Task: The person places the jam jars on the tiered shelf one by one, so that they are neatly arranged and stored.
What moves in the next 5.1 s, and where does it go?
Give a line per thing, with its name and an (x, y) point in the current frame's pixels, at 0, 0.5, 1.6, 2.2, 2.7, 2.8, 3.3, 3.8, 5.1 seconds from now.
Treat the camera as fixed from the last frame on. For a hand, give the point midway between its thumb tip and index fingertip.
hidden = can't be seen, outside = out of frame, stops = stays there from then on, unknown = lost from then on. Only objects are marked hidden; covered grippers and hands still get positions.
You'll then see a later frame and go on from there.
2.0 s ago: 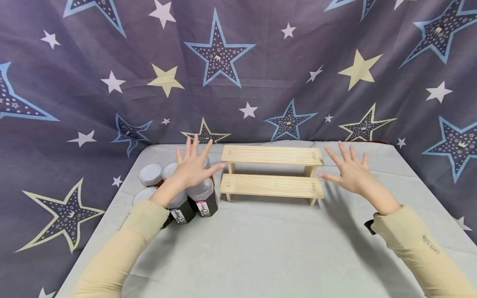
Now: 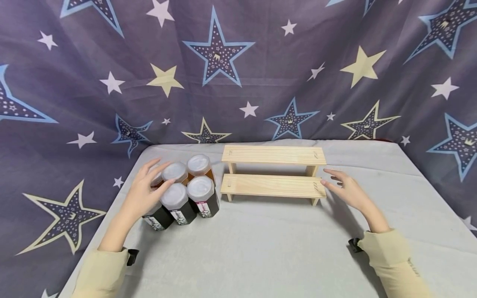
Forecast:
dark jam jar with white lid: (154, 212) (154, 212) (154, 212) (155, 209) (152, 206) (151, 205) (144, 197) (139, 185) (167, 159)
left hand: (168, 172) (152, 183) (152, 199) (153, 199) (148, 195) (148, 193) (142, 185) (136, 173) (165, 143)
right hand: (318, 175) (315, 180) (314, 184) stops

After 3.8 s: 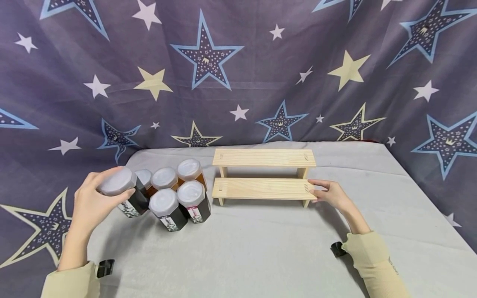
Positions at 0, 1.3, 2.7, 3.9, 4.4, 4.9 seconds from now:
dark jam jar with white lid: (125, 192) (155, 164) (231, 158) (280, 148) (286, 144) (293, 142)
left hand: (123, 179) (153, 147) (230, 142) (280, 133) (287, 130) (293, 128)

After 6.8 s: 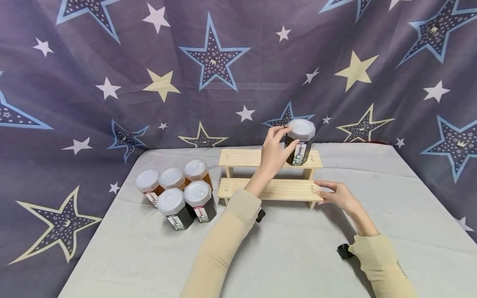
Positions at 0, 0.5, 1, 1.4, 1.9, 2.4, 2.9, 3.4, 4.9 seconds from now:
left hand: (290, 135) (284, 145) (274, 156) (262, 165) (244, 174) (221, 179) (201, 185) (186, 191) (173, 201)

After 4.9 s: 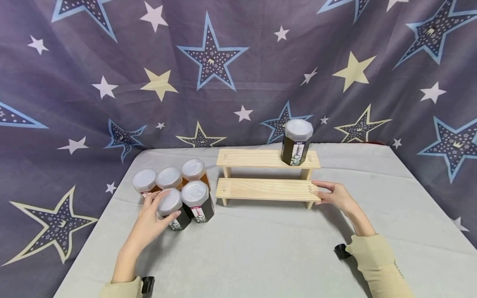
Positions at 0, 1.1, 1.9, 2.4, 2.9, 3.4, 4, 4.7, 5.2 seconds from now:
dark jam jar with white lid: (174, 209) (173, 210) (172, 210) (168, 208) (164, 201) (162, 191) (160, 180) (183, 168) (207, 162)
left hand: (170, 201) (171, 202) (169, 200) (165, 196) (162, 188) (157, 178) (156, 166) (180, 153) (205, 148)

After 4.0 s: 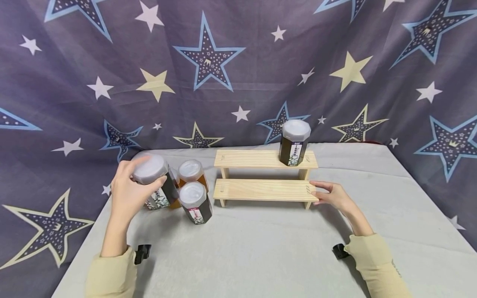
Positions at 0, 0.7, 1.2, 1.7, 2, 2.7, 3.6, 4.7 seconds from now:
dark jam jar with white lid: (157, 182) (180, 170) (204, 164) (229, 160) (239, 155) (255, 148) (261, 143) (261, 143)
left hand: (153, 168) (177, 154) (202, 149) (228, 146) (240, 142) (256, 135) (261, 129) (262, 130)

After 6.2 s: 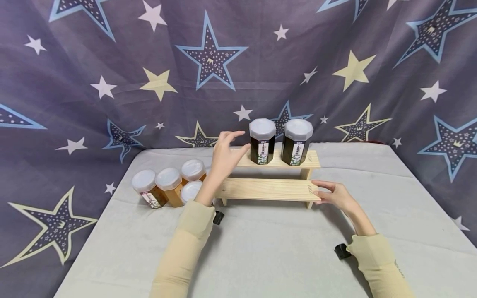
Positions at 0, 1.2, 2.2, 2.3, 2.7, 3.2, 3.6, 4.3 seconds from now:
left hand: (243, 139) (213, 164) (195, 184) (194, 185) (192, 190) (192, 191) (193, 193) (195, 195)

